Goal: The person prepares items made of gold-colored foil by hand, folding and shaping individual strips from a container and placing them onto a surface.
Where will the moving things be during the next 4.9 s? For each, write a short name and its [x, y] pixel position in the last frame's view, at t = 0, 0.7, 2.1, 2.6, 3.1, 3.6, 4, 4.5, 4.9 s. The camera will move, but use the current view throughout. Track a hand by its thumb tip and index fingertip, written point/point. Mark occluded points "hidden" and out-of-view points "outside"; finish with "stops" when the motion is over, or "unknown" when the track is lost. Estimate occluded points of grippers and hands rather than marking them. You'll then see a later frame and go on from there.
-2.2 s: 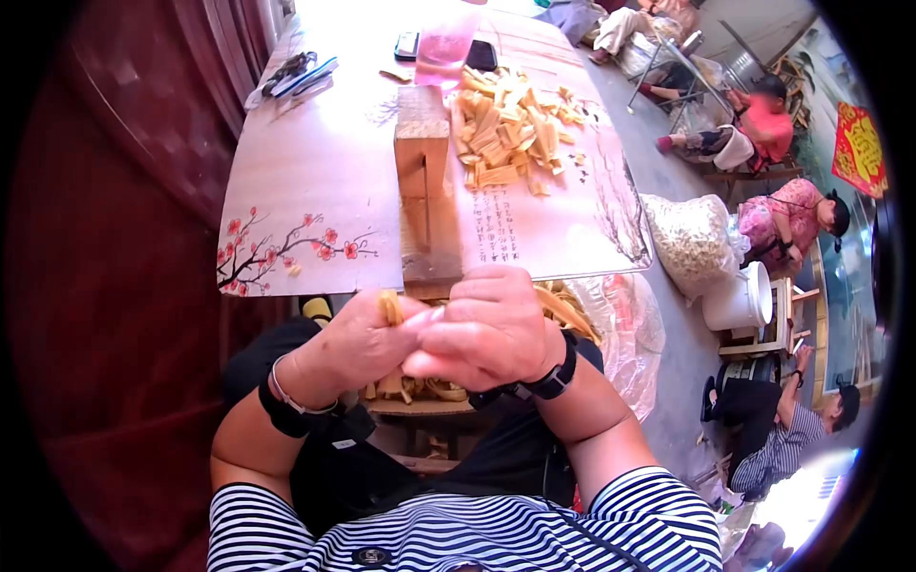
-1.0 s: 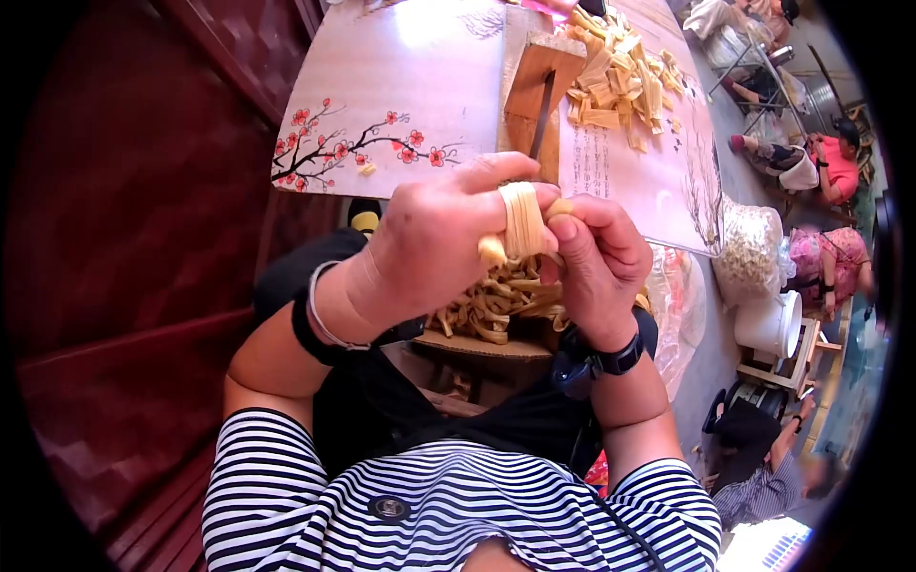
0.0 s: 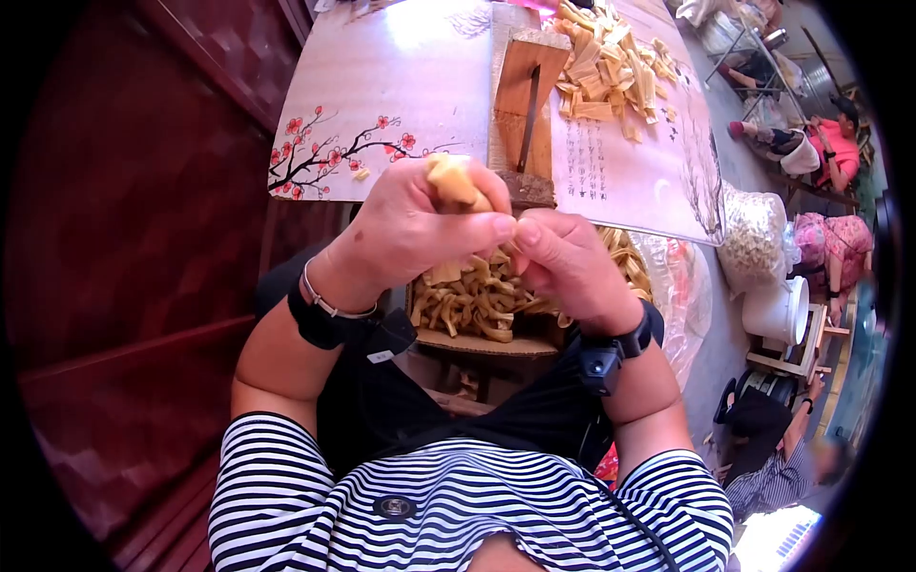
golden strip tied into a bunch of knots: [461, 193] [410, 139] [504, 264] [460, 185] [479, 149] [466, 204] [512, 293] [506, 230] [495, 257]
left hand: [508, 226]/[510, 221] [460, 114]/[456, 126] [504, 249]/[512, 228] [465, 165]/[470, 164] [504, 147]/[501, 149] [512, 180]/[521, 175] [538, 344]/[547, 335] [515, 226]/[521, 204] [513, 230]/[507, 230]
right hand: [526, 217]/[520, 262] [584, 148]/[613, 145] [517, 244]/[524, 242] [563, 206]/[539, 280] [564, 161]/[566, 169] [530, 206]/[542, 205] [541, 221]/[553, 224] [541, 219]/[530, 211] [524, 226]/[510, 251]

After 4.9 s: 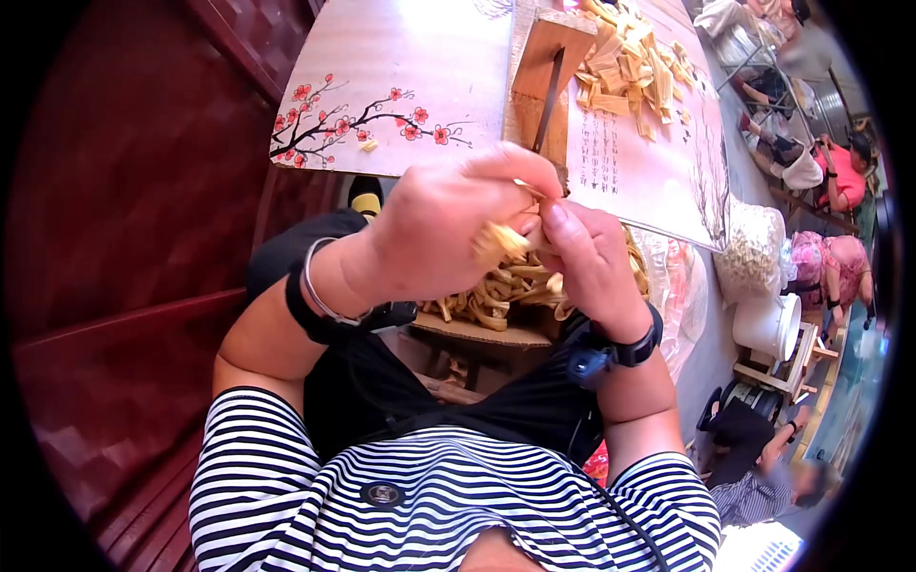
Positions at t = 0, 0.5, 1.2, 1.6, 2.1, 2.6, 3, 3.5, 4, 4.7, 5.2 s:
golden strip tied into a bunch of knots: [507, 240] [484, 170] [458, 139] [532, 309] [530, 239] [519, 243] [482, 174] [498, 176] [553, 232] [549, 362] [534, 252]
left hand: [529, 214]/[522, 213] [534, 211]/[531, 195] [496, 116]/[500, 91] [549, 335]/[520, 333] [545, 243]/[544, 210] [513, 216]/[519, 203] [502, 135]/[517, 115] [535, 183]/[544, 164] [557, 244]/[563, 240] [565, 396]/[563, 384] [523, 247]/[538, 217]
right hand: [539, 211]/[521, 236] [542, 211]/[528, 240] [584, 154]/[598, 161] [554, 264]/[571, 267] [535, 201]/[518, 203] [534, 206]/[530, 207] [575, 207]/[547, 274] [595, 198]/[574, 243] [710, 152]/[725, 141] [558, 329]/[579, 306] [526, 220]/[517, 248]

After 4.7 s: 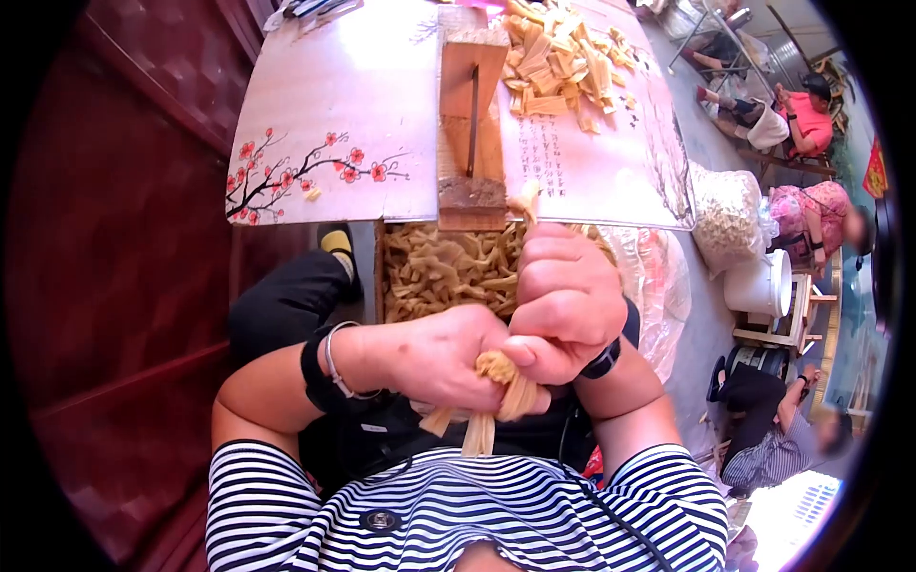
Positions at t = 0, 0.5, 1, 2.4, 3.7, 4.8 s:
golden strip tied into a bunch of knots: [501, 380] [472, 275] [454, 248] [403, 153] [457, 250] [387, 151]
left hand: [527, 410]/[526, 397] [460, 273]/[466, 242] [448, 242]/[456, 221] [426, 138]/[425, 145] [491, 273]/[487, 276] [426, 156]/[426, 146]
right hand: [497, 351]/[518, 323] [460, 246]/[457, 273] [462, 240]/[464, 231] [545, 133]/[540, 136] [479, 221]/[477, 212] [536, 139]/[530, 140]

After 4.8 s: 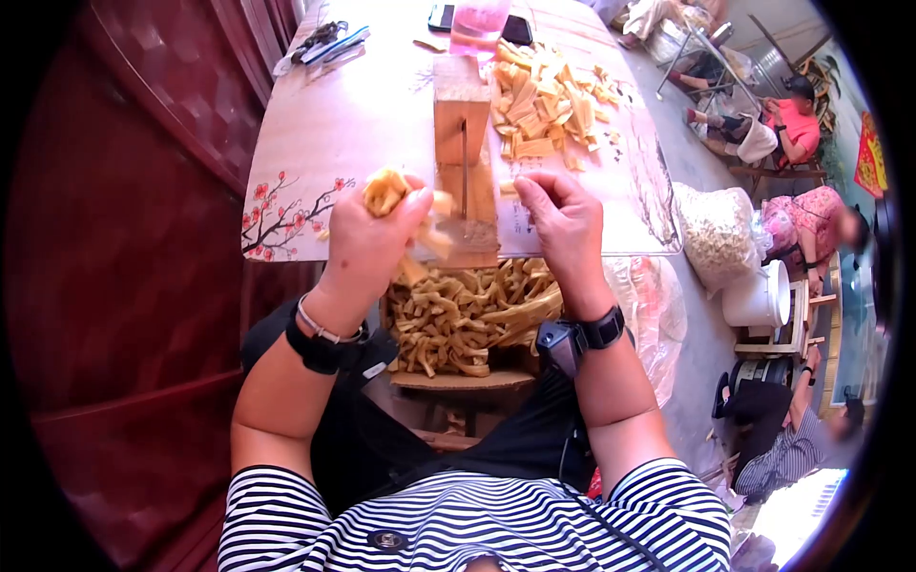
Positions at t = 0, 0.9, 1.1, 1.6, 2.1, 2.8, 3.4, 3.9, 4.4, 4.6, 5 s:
long golden strip: hidden hidden [520, 298] [506, 319] [601, 282] [502, 399] [535, 418] [557, 409] [541, 399] [533, 386] [547, 420]
left hand: [427, 201]/[427, 192] [441, 287]/[454, 275] [444, 301]/[455, 289] [493, 353]/[499, 321] [482, 316]/[497, 288] [467, 376]/[494, 350] [509, 425]/[521, 409] [505, 431]/[515, 420] [503, 427]/[507, 420] [490, 422]/[501, 410] [500, 441]/[525, 434]
right hand: [524, 182]/[519, 183] [507, 319]/[501, 310] [519, 324]/[524, 316] [520, 341]/[506, 314] [733, 274]/[737, 250] outside/[759, 486] unknown

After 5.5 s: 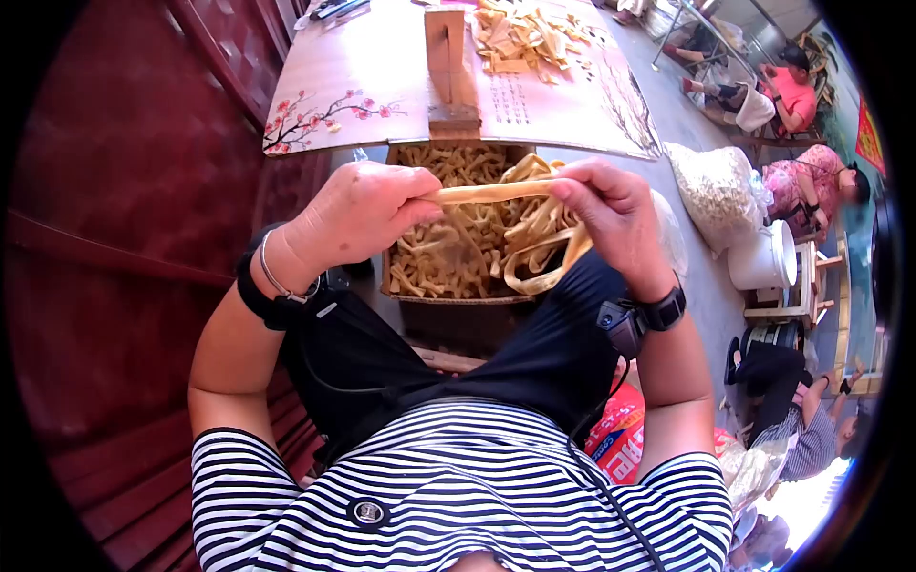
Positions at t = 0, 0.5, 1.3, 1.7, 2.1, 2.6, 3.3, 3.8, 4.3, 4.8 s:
long golden strip: [498, 192] [485, 153] [464, 126] [444, 101] [452, 113] [400, 101] [405, 117] [447, 143] [433, 130] [404, 95]
left hand: [437, 214]/[432, 198] [469, 116]/[473, 110] [468, 142]/[477, 102] [452, 105]/[450, 86] [447, 114]/[446, 109] [431, 104]/[430, 100] [445, 83]/[442, 94] [455, 156]/[465, 113] [433, 133]/[434, 116] [391, 66]/[398, 76]
right hand: [555, 187]/[551, 187] [476, 107]/[480, 100] [455, 119]/[452, 140] [465, 99]/[456, 101] [451, 124]/[459, 143] [451, 109]/[454, 139] [446, 111]/[456, 105] [446, 146]/[442, 157] [431, 130]/[436, 125] [459, 106]/[458, 160]

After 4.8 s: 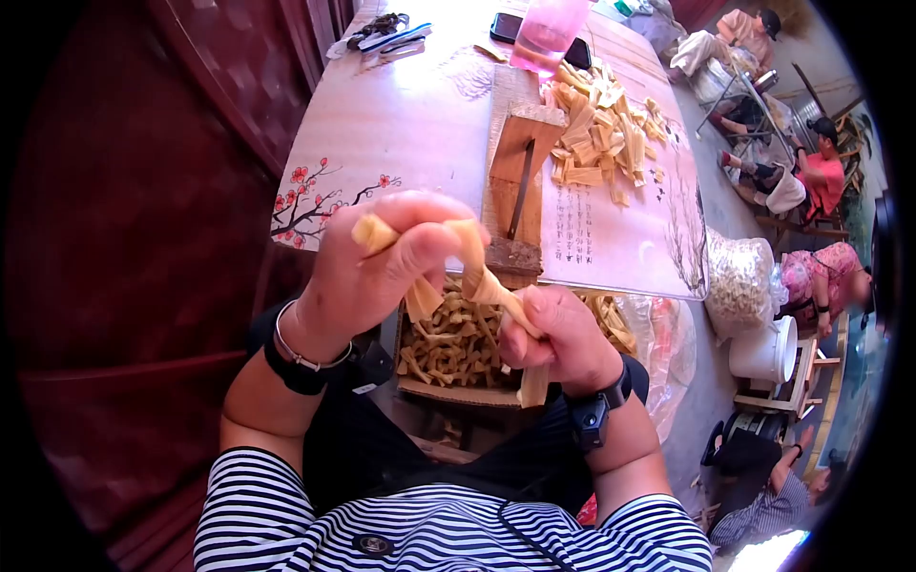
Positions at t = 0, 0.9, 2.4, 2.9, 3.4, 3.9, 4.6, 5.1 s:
long golden strip: [465, 265] [455, 281] [483, 332] [448, 320] [443, 272] [464, 201] [463, 422] [475, 294]
left hand: [459, 240]/[462, 237] [497, 246]/[505, 255] [482, 305]/[481, 291] [493, 300]/[471, 296] [471, 293]/[478, 270] [488, 204]/[480, 203] [491, 444]/[503, 438] [499, 301]/[498, 266]
right hand: [531, 286]/[513, 354] [520, 280]/[530, 281] [487, 312]/[494, 293] [499, 309]/[486, 339] [503, 290]/[492, 335] [548, 214]/[555, 219] [518, 344]/[535, 327] [522, 277]/[506, 266]

